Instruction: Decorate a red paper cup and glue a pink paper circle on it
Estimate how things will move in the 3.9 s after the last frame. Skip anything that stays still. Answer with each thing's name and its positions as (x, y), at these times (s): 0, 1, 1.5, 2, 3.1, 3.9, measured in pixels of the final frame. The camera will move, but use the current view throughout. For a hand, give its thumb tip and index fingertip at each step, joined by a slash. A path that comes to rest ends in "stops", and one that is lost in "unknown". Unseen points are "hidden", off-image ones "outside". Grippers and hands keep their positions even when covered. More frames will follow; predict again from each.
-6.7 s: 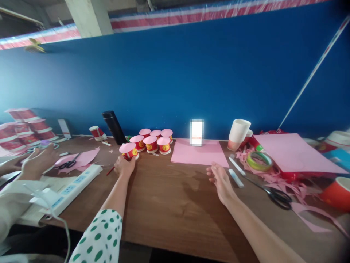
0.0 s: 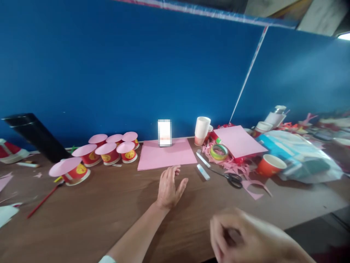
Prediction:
white glue stick: (203, 172) (203, 172) (204, 171) (203, 165) (190, 164) (185, 172)
left hand: (185, 179)/(181, 168) (183, 177)/(183, 177) (181, 176)/(182, 177) (182, 176)/(182, 177) (177, 174)/(173, 165) (169, 167)/(170, 163)
right hand: outside (206, 160)/(205, 160) (203, 161)/(206, 164) (202, 166)/(204, 165) (183, 163)/(184, 157) (181, 173)/(181, 171)

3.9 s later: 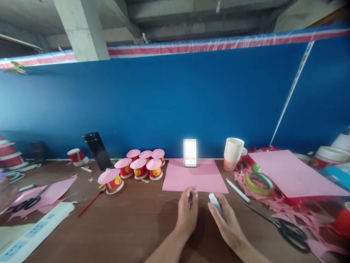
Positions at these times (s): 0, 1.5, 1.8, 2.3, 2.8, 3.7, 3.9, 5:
white glue stick: (215, 204) (207, 203) (206, 203) (208, 204) (206, 204) (229, 181) (233, 178) (233, 178)
left hand: (196, 193)/(196, 188) (199, 193)/(198, 191) (199, 194)/(198, 191) (203, 198)/(201, 196) (201, 196)/(201, 199) (206, 201)/(204, 194) (207, 201)/(204, 195) (206, 201)/(205, 196)
right hand: (210, 204)/(209, 200) (205, 207)/(204, 202) (205, 207)/(204, 202) (206, 206)/(204, 201) (204, 206)/(201, 199) (233, 168)/(232, 167) (237, 154)/(234, 147) (238, 135)/(243, 132)

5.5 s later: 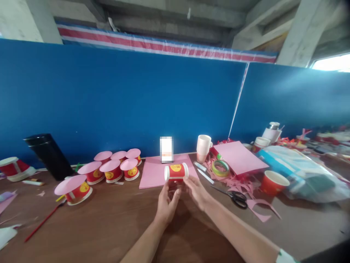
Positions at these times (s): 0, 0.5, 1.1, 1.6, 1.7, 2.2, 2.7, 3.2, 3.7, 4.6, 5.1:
red paper cup with gold emblem: (176, 172) (170, 183) (170, 183) (173, 184) (174, 184) (176, 183) (172, 183) stops
white marker pen: (206, 176) (206, 176) (202, 176) (190, 180) (189, 179) (191, 178) (186, 182) (190, 180) (185, 186) (190, 185) (190, 185)
left hand: (179, 189)/(176, 180) (171, 184)/(169, 181) (171, 184)/(167, 178) (171, 186)/(164, 175) (173, 186)/(163, 174) (178, 188)/(165, 174) (173, 183)/(165, 178) (168, 182)/(168, 179) (165, 181)/(170, 182) (163, 180)/(174, 179) (163, 179)/(173, 178)
right hand: (185, 174)/(178, 176) (183, 195)/(175, 188) (207, 176)/(204, 176) (191, 181)/(189, 175) (191, 181)/(188, 175) (191, 180)/(192, 171) (187, 184)/(186, 175) (191, 182)/(188, 180) (186, 187)/(180, 184) (188, 189)/(187, 185) (188, 188)/(186, 184)

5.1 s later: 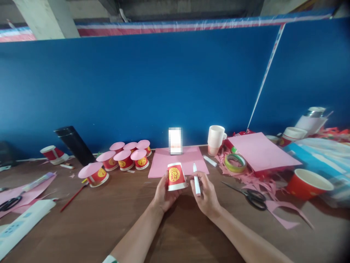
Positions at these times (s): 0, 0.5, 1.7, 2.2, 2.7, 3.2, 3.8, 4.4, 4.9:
red paper cup with gold emblem: (176, 176) (176, 177) (181, 171) (177, 172) (173, 171) (175, 172) stops
white marker pen: (196, 179) (197, 181) (199, 176) (198, 177) (195, 181) (201, 181) (192, 194) (196, 190) (197, 189)
left hand: (168, 171)/(179, 171) (169, 172)/(177, 171) (175, 174)/(174, 168) (172, 173)/(179, 170) (167, 171)/(175, 171) (169, 170)/(175, 168) stops
right hand: (194, 182)/(192, 178) (193, 185)/(187, 179) (194, 179)/(190, 172) (193, 181)/(188, 173) (192, 185)/(185, 177) (195, 184)/(191, 174) (190, 195)/(183, 186) (191, 188)/(188, 185) (191, 188)/(188, 184)

